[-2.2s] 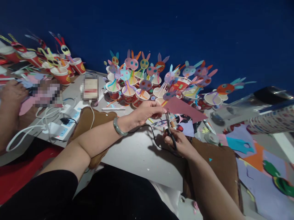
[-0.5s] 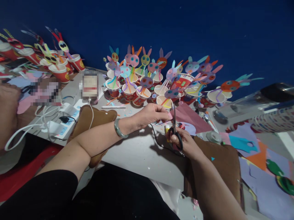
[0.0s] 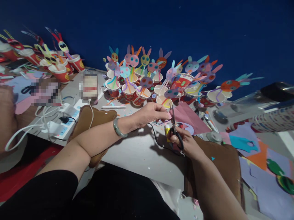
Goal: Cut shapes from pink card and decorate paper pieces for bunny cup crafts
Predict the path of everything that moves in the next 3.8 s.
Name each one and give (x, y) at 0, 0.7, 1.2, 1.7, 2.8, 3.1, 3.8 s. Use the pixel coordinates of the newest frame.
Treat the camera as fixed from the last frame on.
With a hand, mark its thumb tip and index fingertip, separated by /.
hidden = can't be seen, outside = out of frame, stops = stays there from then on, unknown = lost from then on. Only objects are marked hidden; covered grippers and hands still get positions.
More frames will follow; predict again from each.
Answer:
black-handled scissors: (174, 128) (174, 127) (174, 127) (173, 128) (173, 128) (173, 128) (195, 129)
pink card sheet: (188, 117) (186, 122) (184, 123) (182, 124) (181, 125) (181, 125) (156, 136)
left hand: (172, 117)/(164, 118) (170, 116)/(165, 116) (170, 115)/(165, 116) (169, 115)/(165, 116) (167, 114)/(165, 114) (167, 113)/(165, 114) (169, 115)/(163, 116)

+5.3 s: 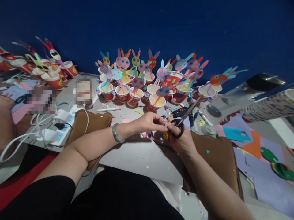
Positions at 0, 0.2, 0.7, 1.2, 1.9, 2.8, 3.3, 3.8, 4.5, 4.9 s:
black-handled scissors: (183, 119) (183, 119) (182, 119) (184, 119) (166, 126) (165, 128) (165, 127) (181, 118) (179, 118) (177, 120)
small pink paper cutout: (166, 125) (166, 125) (165, 125) (166, 122) (161, 115) (159, 120) (158, 120) (164, 121) (163, 122) (164, 126)
left hand: (170, 130)/(164, 128) (173, 127)/(162, 128) (171, 127)/(162, 128) (172, 121)/(162, 124) (163, 117)/(157, 118) (160, 122)/(155, 120) (159, 121)/(155, 120) (167, 122)/(161, 123) (165, 110)/(164, 122) (169, 128)/(162, 128)
right hand: (166, 124)/(168, 126) (166, 124)/(168, 126) (165, 125)/(168, 128) (167, 123)/(169, 128) (164, 137)/(163, 137) (167, 140)/(171, 141) (165, 140)/(170, 141) (167, 126)/(168, 128) (164, 126)/(166, 127) (162, 128)/(166, 128)

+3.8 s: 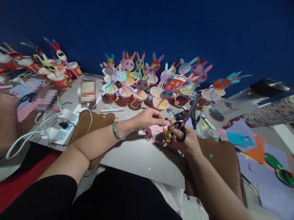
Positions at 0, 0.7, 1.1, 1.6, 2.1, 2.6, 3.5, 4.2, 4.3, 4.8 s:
black-handled scissors: (185, 121) (182, 121) (180, 123) (182, 123) (170, 127) (170, 127) (171, 128) (183, 123) stops
small pink paper cutout: (167, 123) (166, 125) (167, 128) (167, 122) (165, 116) (165, 117) (164, 117) (169, 126) stops
left hand: (171, 125)/(165, 125) (168, 113)/(167, 125) (173, 130)/(165, 130) (169, 121)/(163, 122) (165, 117)/(161, 118) (165, 118)/(163, 118) (165, 118)/(161, 119) (175, 127)/(167, 128) (175, 128)/(167, 129) (173, 125)/(168, 127)
right hand: (171, 129)/(171, 130) (167, 128)/(169, 130) (165, 131)/(168, 131) (173, 131)/(173, 133) (167, 137)/(168, 138) (168, 137)/(168, 140) (166, 136)/(171, 139) (167, 128)/(170, 129) stops

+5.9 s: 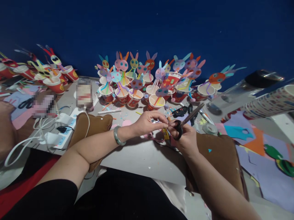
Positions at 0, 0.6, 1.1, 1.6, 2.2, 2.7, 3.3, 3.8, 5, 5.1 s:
black-handled scissors: (185, 121) (186, 130) (189, 128) (184, 120) (180, 120) (182, 120) (167, 124) stops
small pink paper cutout: (168, 125) (171, 131) (171, 129) (168, 124) (167, 127) (166, 124) (162, 116) stops
left hand: (170, 126)/(167, 125) (166, 136)/(168, 131) (167, 130)/(168, 130) (171, 124)/(166, 125) (172, 130)/(165, 128) (172, 125)/(166, 127) (165, 116)/(161, 117) (165, 115)/(160, 116) (163, 116)/(159, 116) (163, 116)/(159, 116)
right hand: (165, 128)/(170, 127) (169, 129)/(173, 128) (168, 128)/(171, 127) (165, 126)/(169, 127) (164, 127)/(169, 127) (166, 127)/(169, 127) (160, 134)/(164, 132) (159, 134)/(164, 134) (160, 134)/(166, 136) (160, 134)/(166, 136)

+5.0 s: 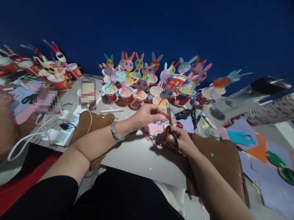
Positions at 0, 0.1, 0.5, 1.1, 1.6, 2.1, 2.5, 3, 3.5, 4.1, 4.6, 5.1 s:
black-handled scissors: (171, 125) (171, 125) (171, 127) (171, 129) (173, 126) (180, 123) (179, 123) (180, 123) (187, 122) (182, 123) (176, 125) (170, 126)
small pink paper cutout: (167, 117) (167, 117) (165, 117) (163, 119) (163, 119) (168, 125) (167, 128) (167, 131) (169, 127) (169, 127) (169, 122) (165, 119)
left hand: (167, 118)/(164, 118) (167, 118)/(164, 118) (166, 119)/(164, 118) (162, 119)/(162, 119) (164, 120)/(162, 120) (172, 127)/(165, 126) (166, 122)/(165, 128) (169, 131)/(165, 131) (170, 127)/(165, 128) (170, 122)/(166, 128) (170, 122)/(164, 122) (165, 118)/(162, 118)
right hand: (164, 136)/(169, 138) (164, 136)/(169, 138) (164, 137)/(172, 138) (164, 138)/(176, 139) (165, 134)/(176, 137) (167, 128)/(168, 127) (164, 131)/(168, 131) (165, 131)/(170, 132) (172, 125)/(173, 130) (167, 128)/(171, 130) (167, 133)/(171, 133) (164, 136)/(169, 137)

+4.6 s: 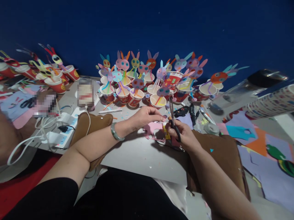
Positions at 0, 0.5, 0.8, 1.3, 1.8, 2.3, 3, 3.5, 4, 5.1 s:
black-handled scissors: (173, 122) (168, 124) (168, 124) (168, 124) (168, 123) (168, 123) (168, 125) (169, 127) (168, 127) (176, 120)
small pink paper cutout: (166, 120) (162, 116) (163, 115) (163, 114) (163, 114) (163, 114) (161, 115) (160, 117) (159, 117) (165, 125)
left hand: (167, 119)/(162, 120) (162, 115)/(159, 116) (162, 115)/(158, 116) (163, 114)/(160, 115) (164, 114)/(159, 115) (163, 114)/(159, 115) (162, 115)/(158, 116) (161, 116)/(157, 116) (158, 115)/(156, 116) (169, 119)/(163, 126)
right hand: (165, 130)/(169, 130) (162, 134)/(167, 134) (161, 134)/(167, 134) (161, 133)/(167, 135) (161, 133)/(166, 135) (162, 133)/(167, 134) (162, 134)/(168, 135) (164, 134)/(171, 136) (162, 135)/(174, 136) (163, 127)/(168, 128)

